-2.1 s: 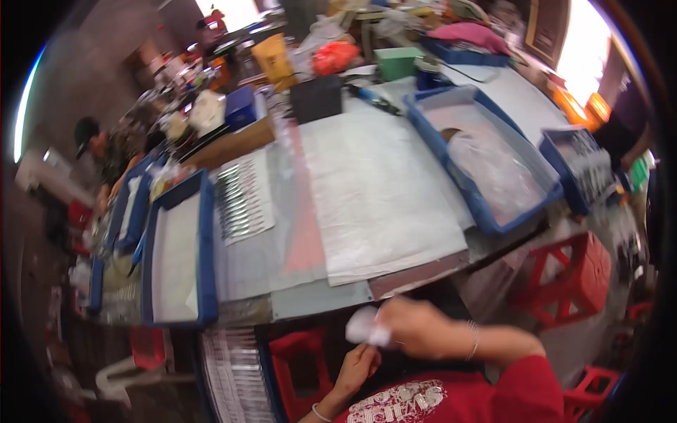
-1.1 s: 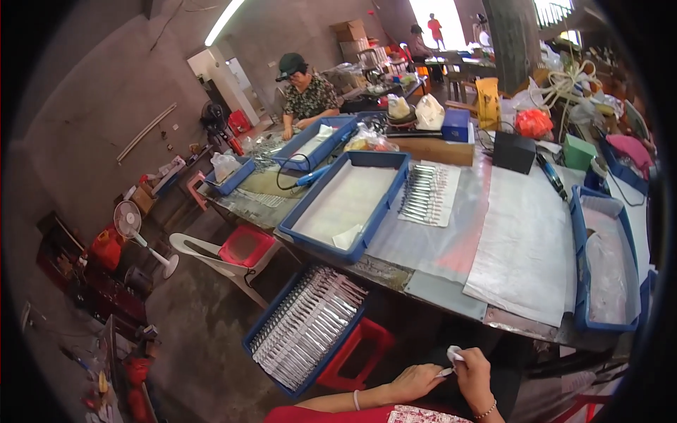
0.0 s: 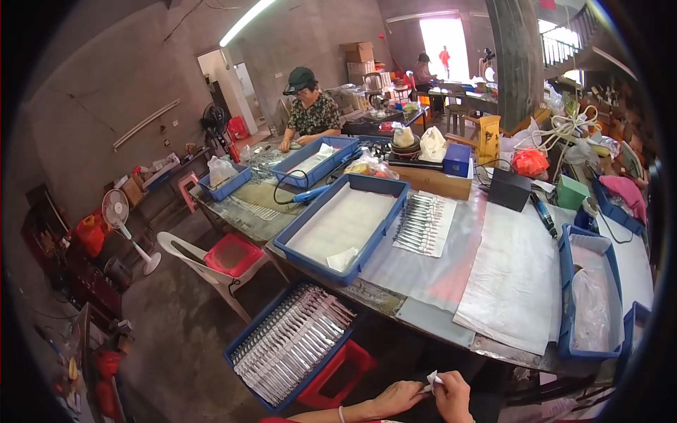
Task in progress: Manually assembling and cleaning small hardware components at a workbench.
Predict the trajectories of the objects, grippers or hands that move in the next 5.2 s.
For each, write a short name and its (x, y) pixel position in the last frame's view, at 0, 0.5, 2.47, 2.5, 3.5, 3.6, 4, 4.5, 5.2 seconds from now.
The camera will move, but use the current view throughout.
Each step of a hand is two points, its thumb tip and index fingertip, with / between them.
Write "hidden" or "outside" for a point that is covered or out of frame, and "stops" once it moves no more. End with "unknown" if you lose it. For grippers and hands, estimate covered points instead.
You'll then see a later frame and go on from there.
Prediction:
crumpled white wiping cloth: (433, 380) (439, 376) (450, 380) (443, 383) (423, 392) (440, 384) (417, 398) (416, 393) (504, 343)
slim metal component with white tip: (425, 389) (422, 395) (425, 393) (426, 391) (425, 395) (425, 398) hidden hidden (420, 372)
left hand: (425, 394)/(423, 389) (426, 392)/(421, 403) (415, 400)/(420, 392) (416, 400)/(421, 392) (417, 401)/(422, 392) (417, 399)/(421, 390) (417, 392)/(422, 401) (412, 396)/(414, 392) (413, 373)/(416, 386)
right hand: (435, 386)/(434, 380) (437, 385)/(436, 379) (456, 382)/(458, 377) (448, 389)/(451, 381) (437, 396)/(437, 387) (447, 387)/(447, 376) (437, 396)/(436, 385) (437, 390)/(436, 380) (511, 339)/(513, 326)

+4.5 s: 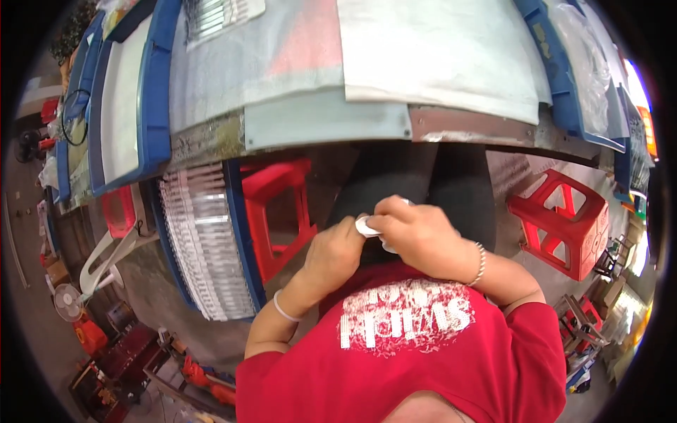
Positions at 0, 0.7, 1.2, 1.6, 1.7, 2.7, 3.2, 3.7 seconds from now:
crumpled white wiping cloth: (369, 226) (469, 107) (501, 14) stops
slim metal component with white tip: hidden (352, 211) (357, 191) (345, 219) (343, 220) (276, 221) (228, 212) (204, 205)
left hand: (366, 233)/(365, 226) (341, 220)/(359, 237) (351, 204)/(373, 208) (343, 233)/(364, 231) (340, 236)/(360, 233) (274, 224)/(285, 207) (232, 236)/(234, 211) (276, 235)/(279, 220)
right hand: (394, 220)/(385, 210) (488, 112)/(488, 90) (424, 127)/(410, 110) (346, 150)/(333, 168) (341, 153)/(330, 171) (301, 224)/(299, 216) (233, 218)/(236, 212) (207, 211)/(208, 205)

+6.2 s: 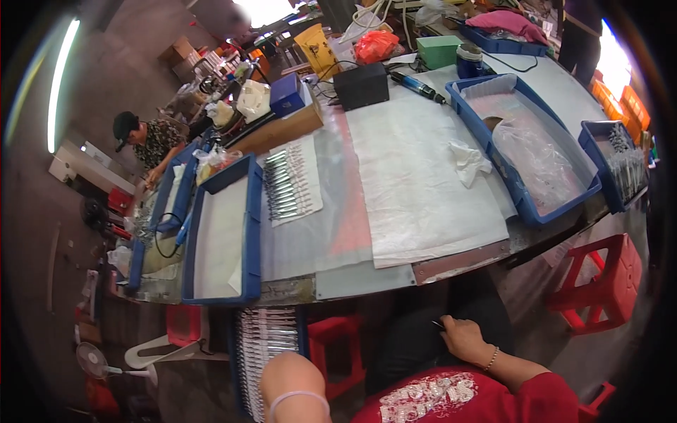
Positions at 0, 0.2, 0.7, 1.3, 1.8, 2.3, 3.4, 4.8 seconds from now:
small screwdriver with yellow-banded handle: (441, 326) (442, 320) (441, 319) (440, 318) (439, 324) (394, 268) hidden (446, 305)
right hand: (443, 336)/(446, 323) (442, 332)/(446, 322) (437, 330)/(439, 325) (433, 330)/(436, 328) (432, 335)/(433, 332) (379, 275)/(368, 253) (583, 291)/(590, 280) (432, 320)/(438, 322)

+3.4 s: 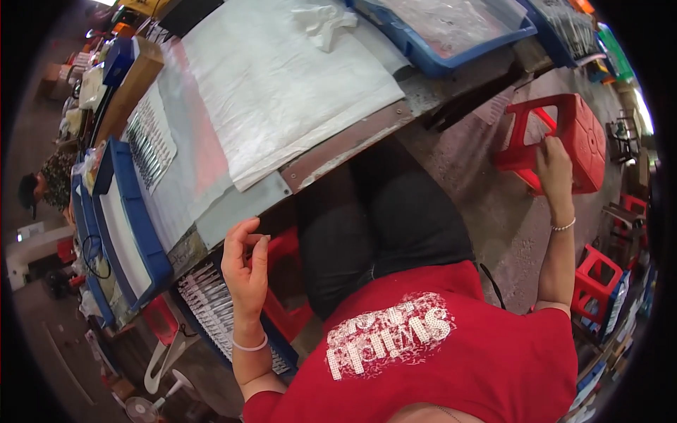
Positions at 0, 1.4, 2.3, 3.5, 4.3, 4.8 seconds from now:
slim metal component with white tip: hidden hidden (323, 254) (331, 246) (332, 246) (338, 245)
small screwdriver with yellow-banded handle: hidden (360, 206) (378, 225) (373, 233) (357, 246) (360, 242)
left hand: (263, 242)/(256, 224) (136, 152)/(137, 147) (317, 267)/(326, 256) (332, 251)/(348, 250) (335, 248)/(349, 252) (342, 249)/(346, 254)
right hand: (536, 154)/(542, 141) (347, 223)/(355, 223) (361, 232)/(359, 229) (385, 245)/(369, 223) (374, 257)/(357, 243) (369, 245)/(359, 234)

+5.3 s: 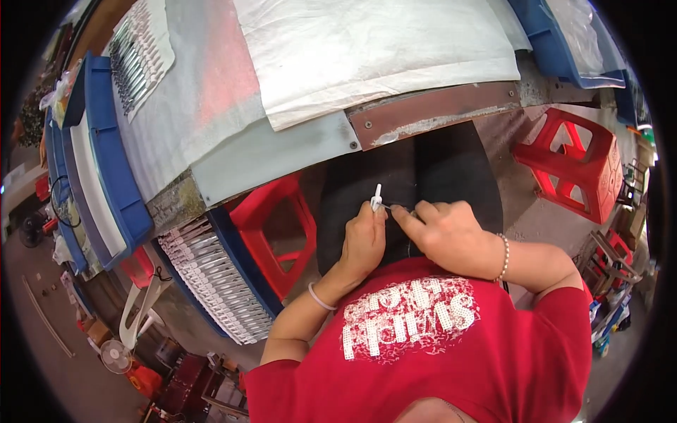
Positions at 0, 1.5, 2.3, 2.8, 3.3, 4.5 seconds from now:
right hand: (416, 231)/(404, 209) (410, 217)/(397, 197) (422, 226)/(411, 209) (416, 225)/(396, 206) (420, 227)/(399, 205) (416, 221)/(404, 205)

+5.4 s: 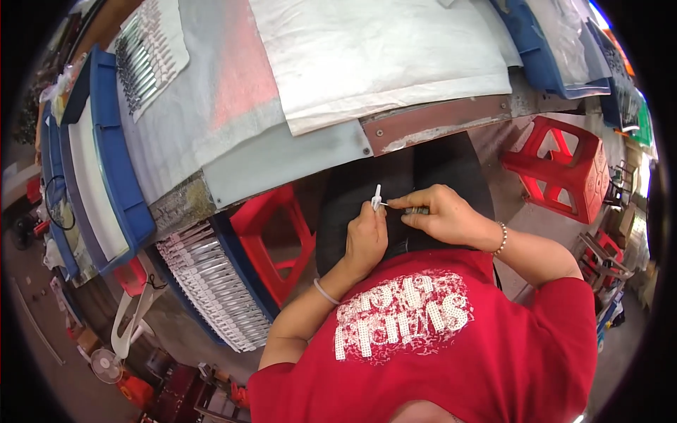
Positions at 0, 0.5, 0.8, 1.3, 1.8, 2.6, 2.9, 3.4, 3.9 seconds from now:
slim metal component with white tip: (376, 203) (372, 205) (374, 207) (374, 206) (374, 207) (375, 204) (374, 204) (363, 214) (388, 212)
small screwdriver with yellow-banded handle: (413, 210) (405, 215) (406, 213) (409, 219) (407, 219) (395, 208) (390, 204) (414, 191) (420, 188)
left hand: (380, 208)/(379, 211) (379, 211)/(385, 220) (379, 213)/(384, 221) (380, 212)/(386, 219) (380, 212)/(385, 219) (380, 208)/(381, 209) (379, 208)/(378, 210) (368, 216)/(379, 214) (388, 226)/(390, 216)
right hand: (410, 221)/(395, 199) (426, 235)/(413, 216) (426, 232)/(413, 213) (426, 228)/(413, 210) (421, 229)/(410, 211) (412, 222)/(390, 202) (408, 219)/(391, 202) (423, 227)/(413, 213) (384, 244)/(393, 254)

